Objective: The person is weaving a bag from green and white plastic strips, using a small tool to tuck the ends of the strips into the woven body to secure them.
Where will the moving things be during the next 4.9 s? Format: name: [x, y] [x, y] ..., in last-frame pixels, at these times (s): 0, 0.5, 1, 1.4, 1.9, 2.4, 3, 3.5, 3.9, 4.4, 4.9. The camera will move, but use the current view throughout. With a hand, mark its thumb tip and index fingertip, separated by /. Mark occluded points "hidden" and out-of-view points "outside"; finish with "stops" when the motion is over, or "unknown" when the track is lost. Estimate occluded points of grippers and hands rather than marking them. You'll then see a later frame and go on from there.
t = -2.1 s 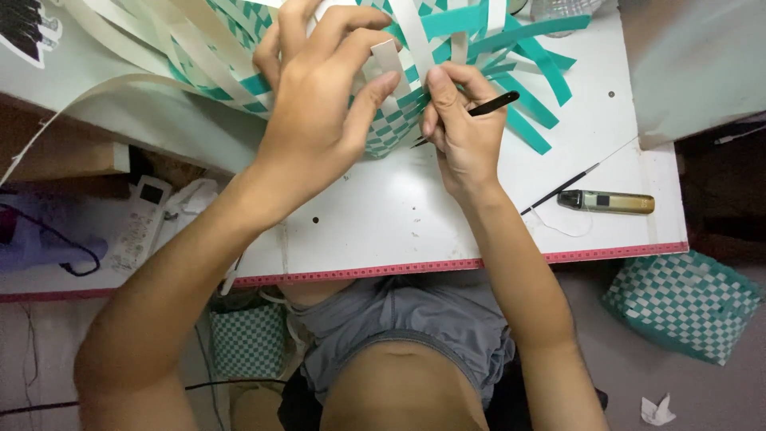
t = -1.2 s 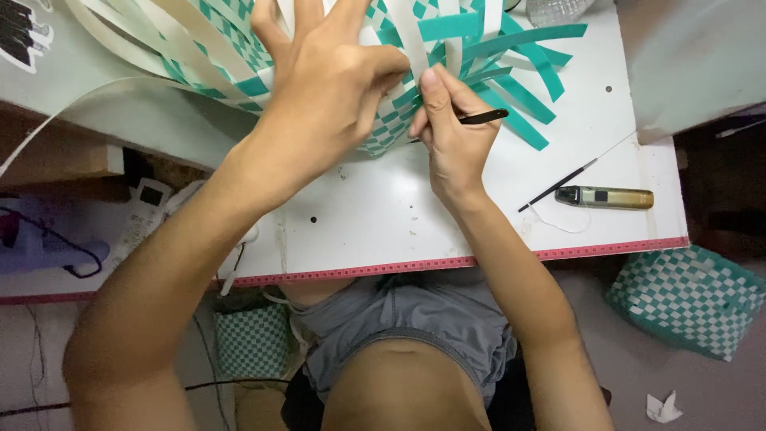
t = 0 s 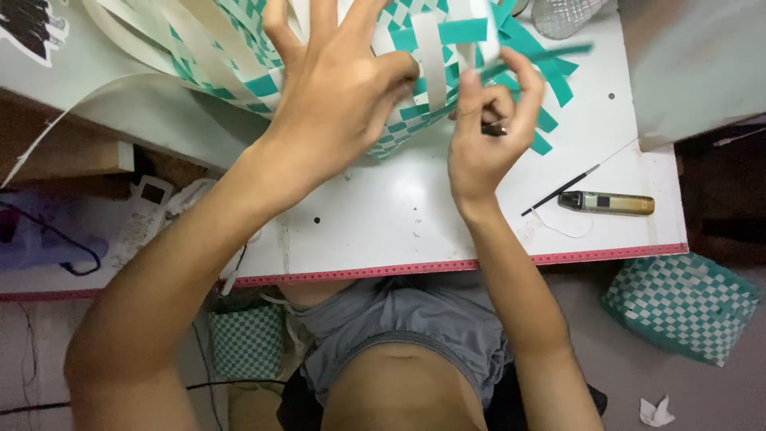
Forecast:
unfinished green and white woven bag: [365, 66] [367, 67] [370, 64] [370, 61] [377, 62] [373, 66] [367, 63] [372, 63] [373, 66] [379, 65] [381, 63]
black tweezers: [486, 128] [475, 131] [477, 125] [468, 123] [458, 119] [452, 123] [477, 124] [471, 128] [482, 124] [524, 120] [525, 106]
left hand: [404, 68]/[401, 80] [399, 76]/[394, 84] [393, 77]/[394, 88] [399, 73]/[398, 87] [395, 78]/[399, 89] [414, 63]/[405, 83] [390, 26]/[404, 38] [412, 45]/[403, 31] [417, 55]/[406, 38] [401, 44]/[453, 43] [394, 42]/[441, 46]
right hand: [470, 76]/[499, 55] [440, 108]/[446, 134] [440, 78]/[442, 98] [444, 69]/[426, 71] [453, 63]/[431, 52] [451, 74]/[450, 78] [471, 67]/[457, 112] [442, 78]/[455, 64] [450, 75]/[457, 79] [507, 67]/[513, 46] [500, 53]/[508, 48]

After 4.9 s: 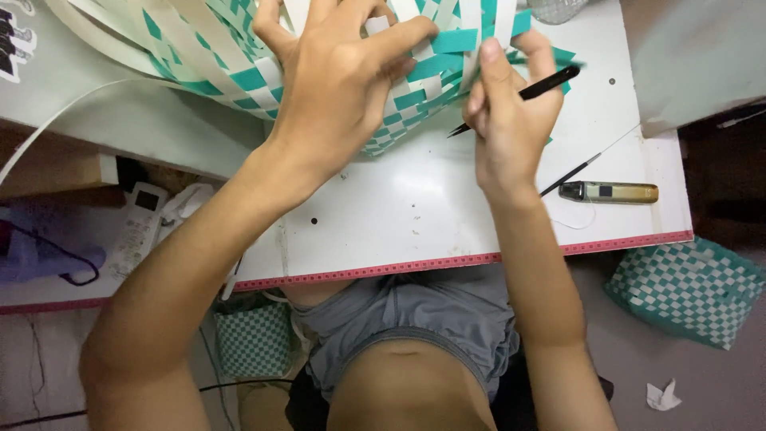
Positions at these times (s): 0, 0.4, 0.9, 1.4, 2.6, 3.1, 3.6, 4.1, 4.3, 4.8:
unfinished green and white woven bag: [365, 60] [364, 59] [363, 62] [366, 64] [376, 63] [373, 62] [368, 62] [356, 67] stops
black tweezers: [517, 98] [482, 126] [480, 112] [495, 149] [537, 129] [501, 136] [500, 130] [469, 145] [481, 149] [448, 160]
left hand: [376, 37]/[425, 40] [397, 37]/[421, 42] [390, 40]/[413, 44] [366, 25]/[404, 41] [336, 30]/[394, 32] [349, 18]/[394, 28] [341, 26]/[387, 35] [324, 33]/[368, 21] [334, 42]/[370, 25] [329, 37]/[370, 36]
right hand: [489, 45]/[498, 38] [460, 79]/[477, 55] [449, 66]/[450, 80] [475, 113]/[465, 98] [565, 126]/[520, 117] [514, 144]/[503, 125] [517, 136]/[494, 117] [484, 151]/[465, 135] [498, 153]/[474, 138] [455, 166]/[444, 157]

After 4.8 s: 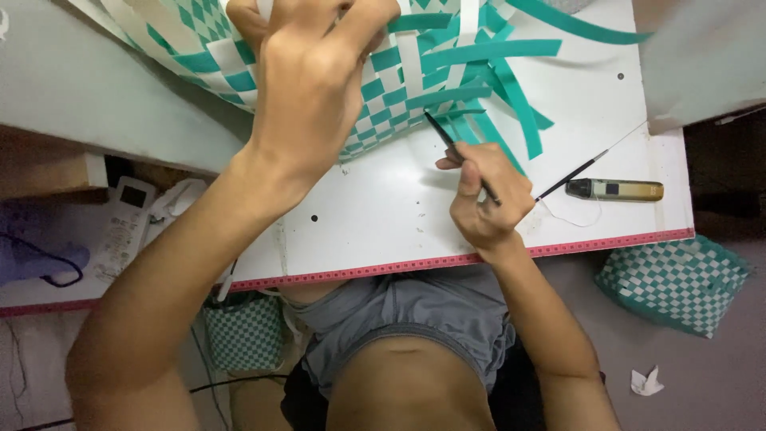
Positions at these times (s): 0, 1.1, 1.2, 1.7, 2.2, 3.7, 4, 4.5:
unfinished green and white woven bag: [365, 60] [375, 57] stops
black tweezers: [462, 157] [465, 125] [465, 121] [470, 104] [469, 86] [513, 63] [492, 63] [485, 88]
left hand: [340, 22]/[387, 22] [337, 20]/[372, 57] [354, 25]/[372, 63] [338, 46]/[374, 65] [371, 45]/[366, 19] [374, 158]/[387, 119] [379, 153]/[380, 113] [380, 120]/[381, 116]
right hand: [470, 164]/[456, 153] [432, 100]/[445, 49] [424, 96]/[444, 37] [423, 70]/[433, 112] [409, 71]/[422, 96] [449, 77]/[462, 16] [435, 55]/[438, 63] [447, 74]/[438, 86]

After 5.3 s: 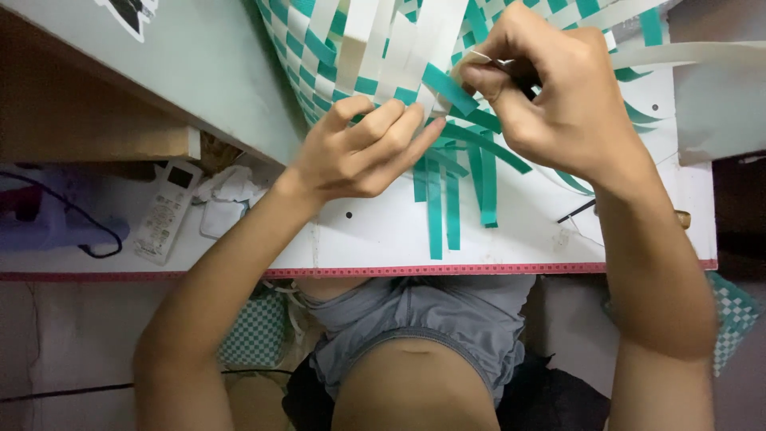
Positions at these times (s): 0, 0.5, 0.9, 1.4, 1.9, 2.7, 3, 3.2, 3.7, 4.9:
unfinished green and white woven bag: [443, 62] [442, 70] [445, 69] [445, 67] [438, 68] [432, 64] [429, 63] [428, 61] [429, 51] [427, 43]
black tweezers: [525, 84] [536, 103] [545, 111] [531, 89] [515, 83] [505, 78] [504, 74] [503, 72] [555, 144] [492, 149]
left hand: [427, 126]/[443, 121] [413, 113]/[447, 112] [415, 92]/[443, 70] [428, 102]/[437, 93] [385, 136]/[417, 129] [377, 128]/[414, 129] [383, 128]/[413, 130] [385, 128]/[413, 128] [397, 122]/[411, 125] [399, 113]/[420, 92]
right hand: [500, 73]/[494, 76] [503, 81]/[504, 92] [502, 90]/[507, 107] [489, 72]/[501, 83] [471, 62]/[485, 71] [455, 55]/[466, 66] [457, 55]/[469, 64] [457, 55]/[470, 40] [535, 105]/[528, 96] [429, 80]/[420, 73]

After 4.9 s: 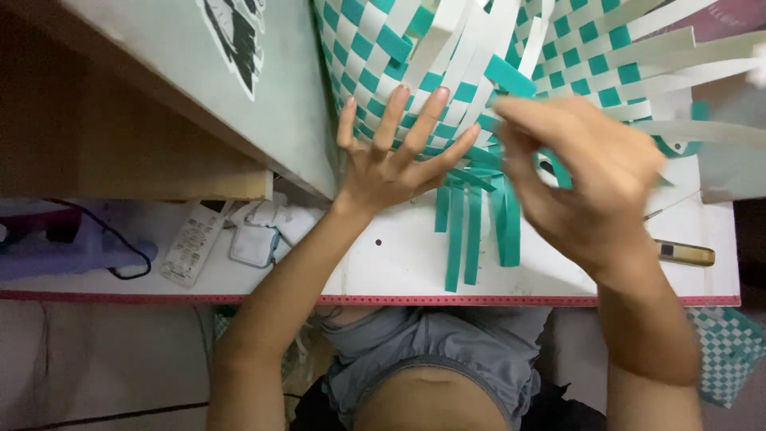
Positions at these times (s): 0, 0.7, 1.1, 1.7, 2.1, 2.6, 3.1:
unfinished green and white woven bag: [485, 78] [475, 76] [469, 72] [468, 69] [461, 64] [469, 64] [473, 72]
left hand: [450, 141]/[476, 123] [450, 144]/[461, 124] [455, 145]/[464, 122] [448, 128]/[424, 96] [439, 113]/[432, 85] [439, 138]/[459, 105] [441, 133]/[463, 105]
right hand: [502, 116]/[496, 110] [406, 38]/[404, 41] [366, 54]/[392, 51] [379, 77]/[349, 92] [313, 115]/[327, 78] [479, 72]/[500, 88] [453, 65]/[473, 67]

